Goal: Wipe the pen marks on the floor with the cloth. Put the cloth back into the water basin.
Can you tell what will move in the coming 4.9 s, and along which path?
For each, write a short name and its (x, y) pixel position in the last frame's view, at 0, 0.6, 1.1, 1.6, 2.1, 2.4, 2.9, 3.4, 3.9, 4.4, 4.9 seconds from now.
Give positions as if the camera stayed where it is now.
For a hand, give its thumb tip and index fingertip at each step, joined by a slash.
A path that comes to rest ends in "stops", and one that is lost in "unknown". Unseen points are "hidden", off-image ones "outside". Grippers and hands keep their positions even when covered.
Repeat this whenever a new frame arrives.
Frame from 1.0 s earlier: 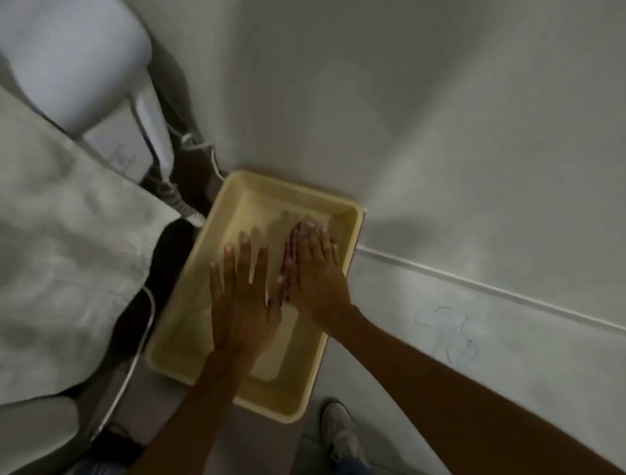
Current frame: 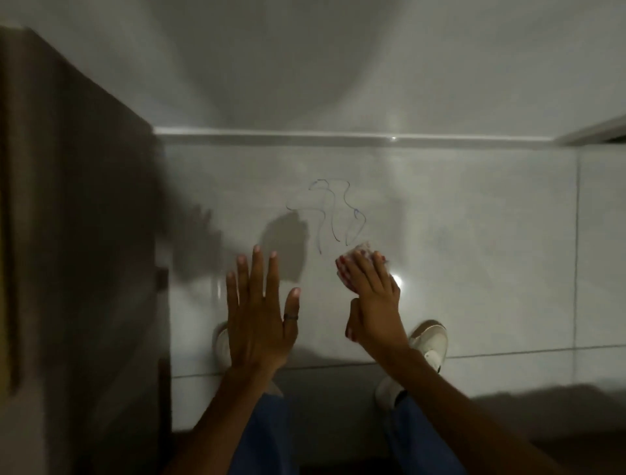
red and white checked cloth: (360, 279) (354, 224) (342, 227) (315, 210) (311, 203) (334, 198) (313, 243) (346, 217) (300, 204) (377, 211) (294, 265)
left hand: (295, 287)/(270, 250) (290, 239)/(273, 216) (290, 239)/(272, 216) (289, 238)/(271, 216) (288, 237)/(270, 217) (288, 238)/(270, 217) (287, 239)/(272, 216) (287, 238)/(272, 215) (286, 238)/(272, 216) (287, 239)/(274, 216) (294, 224)/(318, 231)
right hand: (359, 300)/(350, 253) (346, 216)/(361, 195) (329, 229)/(323, 204) (303, 213)/(296, 189) (298, 199)/(302, 174) (322, 195)/(322, 171) (300, 240)/(299, 215) (336, 216)/(329, 195) (287, 207)/(291, 177) (368, 210)/(380, 185) (289, 242)/(299, 209)

